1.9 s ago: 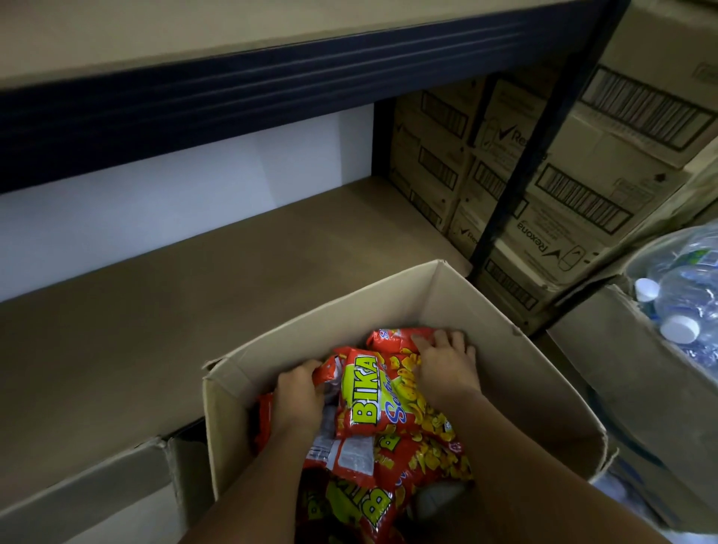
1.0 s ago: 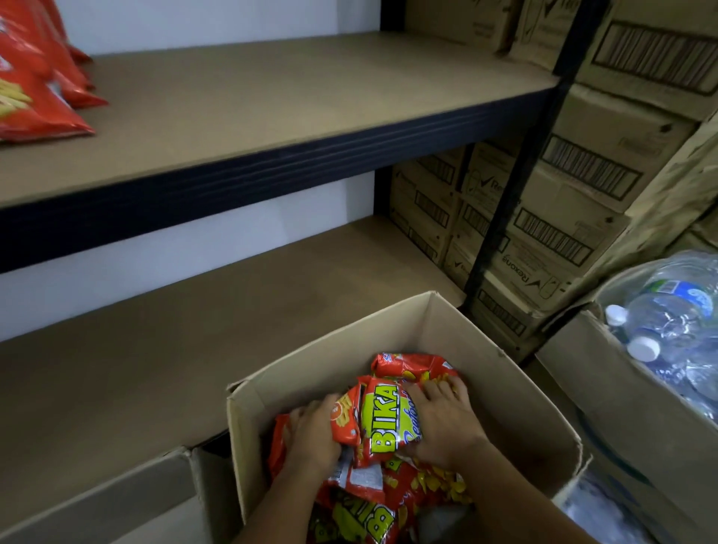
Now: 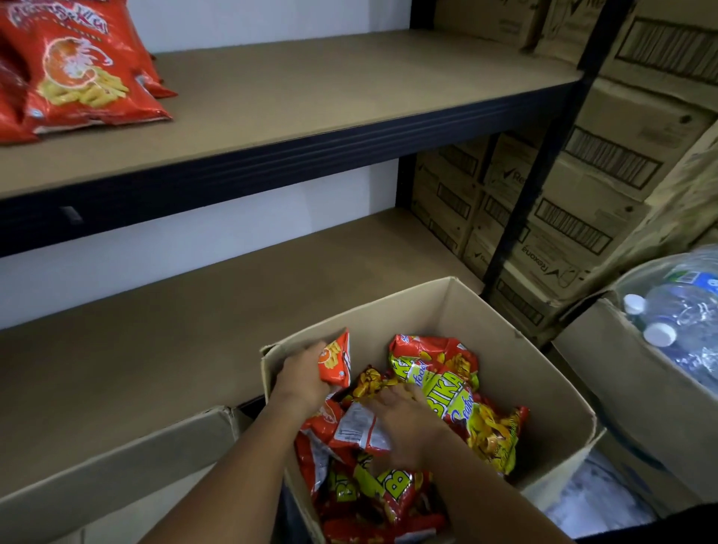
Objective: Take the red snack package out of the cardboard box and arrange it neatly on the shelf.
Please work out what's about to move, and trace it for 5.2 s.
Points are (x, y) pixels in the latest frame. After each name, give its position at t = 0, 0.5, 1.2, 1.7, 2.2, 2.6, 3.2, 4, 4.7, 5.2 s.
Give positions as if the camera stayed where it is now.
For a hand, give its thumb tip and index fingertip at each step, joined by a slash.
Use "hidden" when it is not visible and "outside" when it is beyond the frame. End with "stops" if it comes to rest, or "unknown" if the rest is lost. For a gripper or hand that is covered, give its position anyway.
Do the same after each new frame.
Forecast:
red prawn cracker packet: (334, 361) (321, 338) outside outside outside outside outside outside stops
red prawn cracker packet: (353, 426) (367, 397) outside outside outside outside outside outside stops
red prawn cracker packet: hidden (315, 441) (315, 441) (315, 441) (315, 441) (315, 441) (315, 441) (315, 441) (315, 441) (334, 423)
left hand: (341, 388)/(327, 353) (321, 334)/(328, 343) outside unknown
right hand: (372, 469)/(364, 399) (387, 384)/(371, 362) outside outside outside outside outside outside (368, 404)/(369, 381) (363, 429)/(364, 404)

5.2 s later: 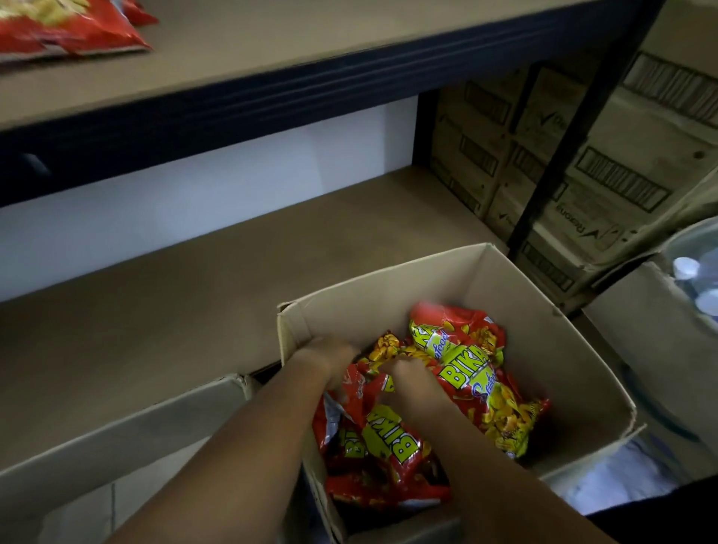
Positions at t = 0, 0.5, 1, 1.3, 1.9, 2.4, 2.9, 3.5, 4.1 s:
red prawn cracker packet: (350, 390) (351, 332) (243, 330) (218, 334) (67, 363) hidden hidden hidden outside
red prawn cracker packet: (328, 422) (328, 422) (319, 390) (324, 391) (269, 386) hidden hidden hidden outside
left hand: (343, 404)/(355, 359) (347, 355)/(335, 308) (261, 347)/(211, 314) (234, 351)/(178, 319) (125, 371)/(17, 320) unknown
right hand: (379, 397)/(380, 372) (373, 398)/(379, 380) (314, 413)/(321, 370) (343, 387)/(321, 364) (314, 358)/(271, 295) unknown

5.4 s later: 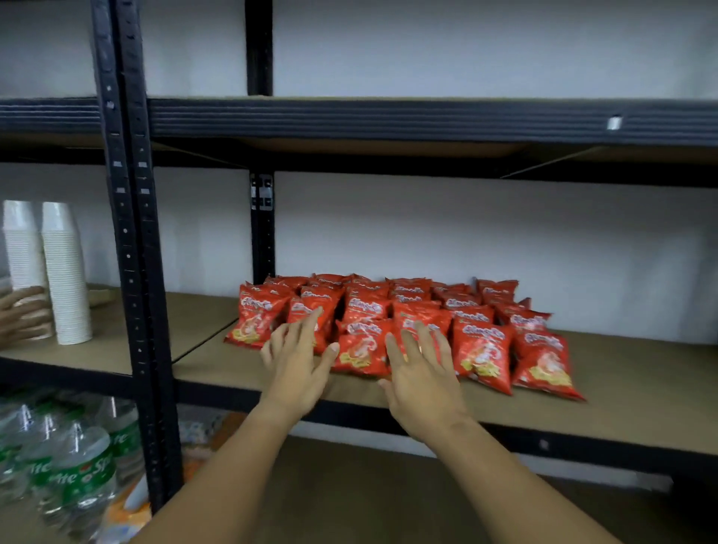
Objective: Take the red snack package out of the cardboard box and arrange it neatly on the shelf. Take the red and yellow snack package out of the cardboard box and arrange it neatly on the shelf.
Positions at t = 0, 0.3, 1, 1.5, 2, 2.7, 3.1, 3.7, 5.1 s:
red and yellow BIKA packet: hidden hidden outside outside outside outside outside outside (679, 313)
red and yellow BIKA packet: hidden hidden outside outside outside outside outside (702, 357) (600, 301)
left hand: (335, 340)/(320, 305) (476, 410)/(473, 395) outside outside outside outside outside outside/(691, 317) (591, 347)/(606, 300)
right hand: (379, 372)/(390, 325) (517, 445)/(525, 407) outside outside outside outside outside outside (657, 320)/(695, 299)

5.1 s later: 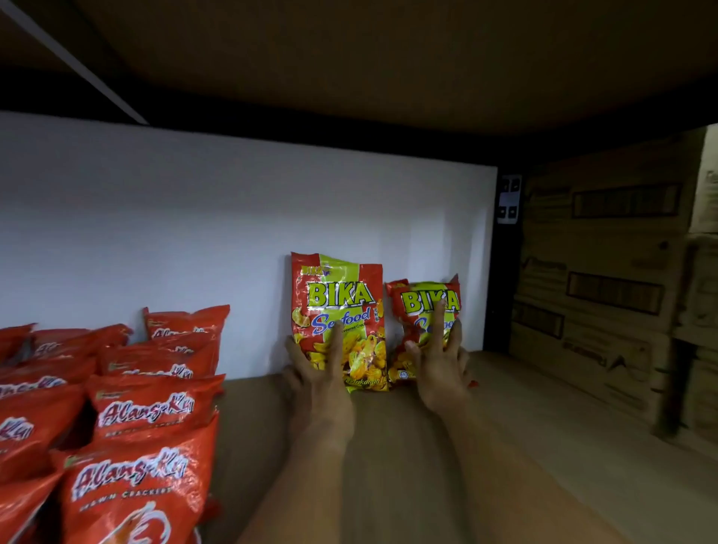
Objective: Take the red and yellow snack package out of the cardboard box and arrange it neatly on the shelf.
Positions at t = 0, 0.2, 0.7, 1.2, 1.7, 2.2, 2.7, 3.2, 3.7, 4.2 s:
left hand: (332, 397)/(339, 322) (351, 391)/(335, 320) (363, 360)/(335, 317) (376, 380)/(339, 324) outside outside outside outside outside unknown
right hand: (406, 339)/(440, 303) (391, 348)/(435, 306) (394, 351)/(426, 300) (413, 386)/(449, 324) outside unknown

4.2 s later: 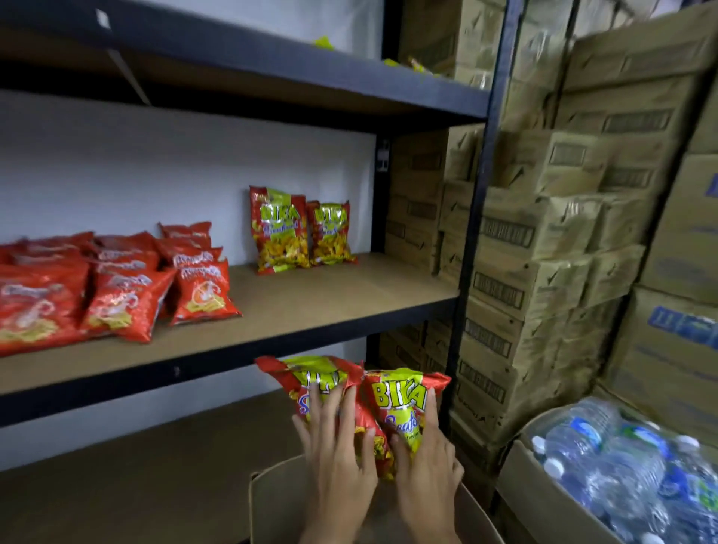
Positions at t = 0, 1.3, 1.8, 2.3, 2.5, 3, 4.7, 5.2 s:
red and yellow BIKA packet: (404, 409) (340, 242) (335, 241) (334, 238) (334, 239) (339, 245) stops
red and yellow BIKA packet: (320, 395) (277, 257) (277, 245) stops
left hand: (372, 425)/(354, 384) (304, 270)/(290, 244) (293, 244)/(295, 241) (311, 245)/(291, 222) (314, 248)/(292, 222) (313, 272)/(307, 251) outside outside
right hand: (395, 429)/(442, 394) (338, 249)/(356, 224) (334, 246)/(347, 221) (316, 252)/(334, 223) (315, 256)/(331, 224) (333, 268)/(343, 249) outside outside

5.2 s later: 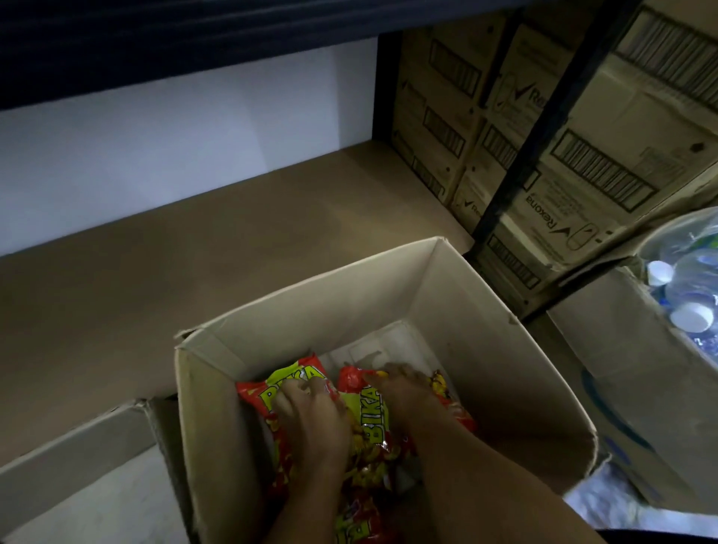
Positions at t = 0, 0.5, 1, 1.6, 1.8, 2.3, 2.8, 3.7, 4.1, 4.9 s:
red and yellow BIKA packet: (289, 398) (300, 394) (300, 372) (259, 416) hidden hidden outside outside outside hidden
red and yellow BIKA packet: (370, 417) (377, 403) (403, 349) (591, 197) hidden outside outside outside outside hidden
left hand: (340, 402)/(320, 384) (321, 404)/(294, 368) (321, 385)/(273, 334) unknown
right hand: (387, 423)/(365, 369) (397, 414)/(387, 378) (401, 370)/(423, 317) (608, 205)/(705, 89) unknown

